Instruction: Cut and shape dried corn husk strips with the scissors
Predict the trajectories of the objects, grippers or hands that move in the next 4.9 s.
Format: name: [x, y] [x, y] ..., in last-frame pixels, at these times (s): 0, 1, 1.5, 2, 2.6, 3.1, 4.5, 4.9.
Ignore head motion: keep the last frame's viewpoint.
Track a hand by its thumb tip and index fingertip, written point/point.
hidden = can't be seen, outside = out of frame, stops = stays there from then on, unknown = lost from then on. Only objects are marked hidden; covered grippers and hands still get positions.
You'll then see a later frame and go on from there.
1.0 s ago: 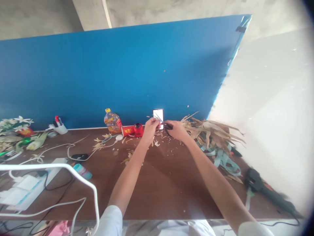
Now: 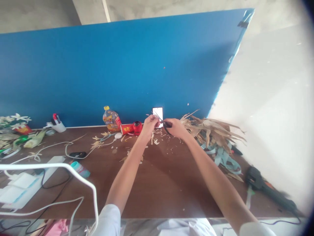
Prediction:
right hand: [165, 127]/[162, 126] [166, 127]/[162, 127] [168, 126]/[166, 130] [171, 124]/[167, 126] [168, 127]/[164, 125] stops

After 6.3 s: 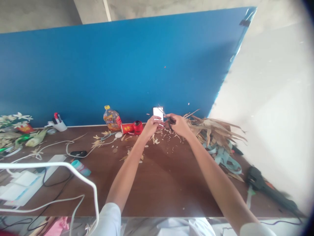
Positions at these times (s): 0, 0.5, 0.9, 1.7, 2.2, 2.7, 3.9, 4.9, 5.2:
black-handled scissors: [168, 118] [168, 119] [168, 117] [169, 115] [169, 116] [169, 116] [168, 118] [180, 112] [184, 113]
small corn husk strip: [160, 119] [163, 121] [165, 121] [166, 120] [166, 120] [166, 120] [141, 137] hidden hidden
left hand: [161, 121]/[162, 119] [165, 126]/[164, 123] [164, 123]/[165, 124] [166, 123]/[165, 125] [166, 122]/[166, 124] [167, 122]/[166, 124] [139, 139]/[139, 138] [153, 137]/[153, 137] [151, 127]/[149, 125]
right hand: [169, 123]/[165, 118] [169, 124]/[164, 118] [169, 123]/[165, 116] [171, 122]/[167, 115] [171, 122]/[167, 114] [170, 122]/[166, 115] [169, 125]/[167, 119] [182, 119]/[180, 113] [189, 121]/[184, 113]

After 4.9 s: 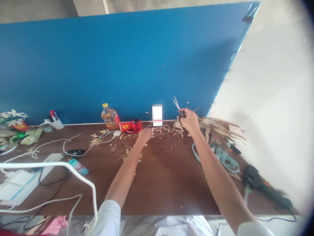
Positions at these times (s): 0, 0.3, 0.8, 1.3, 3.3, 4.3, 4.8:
black-handled scissors: [180, 110] [183, 112] [184, 107] [188, 104] hidden hidden hidden
branching dried corn husk: [181, 124] [182, 123] [180, 124] [180, 123] [144, 106] [153, 111] [154, 111]
left hand: [152, 136]/[152, 135] [150, 126]/[148, 124] [157, 126]/[156, 125] [173, 139]/[171, 128] [139, 107]/[143, 112] [150, 113]/[154, 110] [154, 113]/[154, 111]
right hand: [181, 118]/[179, 112] [188, 120]/[183, 112] [185, 114]/[182, 108] [182, 110]/[182, 102] unknown

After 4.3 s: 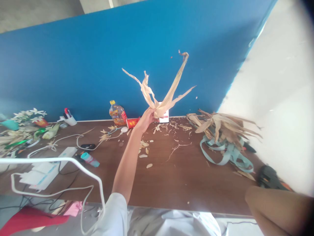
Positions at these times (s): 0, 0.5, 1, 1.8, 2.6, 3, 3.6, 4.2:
black-handled scissors: hidden hidden [186, 102] [187, 107] [180, 106] [183, 105] stops
branching dried corn husk: [159, 107] [162, 106] [167, 108] [167, 112] [169, 112] [169, 111] [169, 112] [162, 113]
left hand: [156, 109]/[160, 106] [161, 108]/[160, 107] [169, 113]/[166, 107] [166, 111]/[166, 110] [164, 107]/[173, 111] [170, 112]/[171, 112] [171, 115]/[171, 115] [165, 111]/[165, 112]

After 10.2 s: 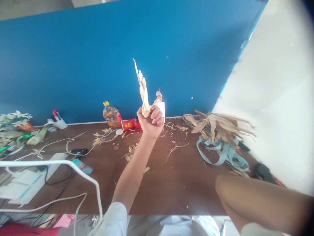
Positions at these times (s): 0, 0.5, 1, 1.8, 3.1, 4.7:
black-handled scissors: hidden hidden [221, 86] [172, 108] [194, 105] [198, 107]
branching dried corn husk: [146, 102] [143, 103] [142, 104] [139, 103] [154, 111] [177, 111]
left hand: [143, 106]/[151, 111] [140, 106]/[151, 112] [137, 106]/[150, 112] [134, 106]/[147, 112] [164, 119]/[163, 119] [180, 109]/[180, 115]

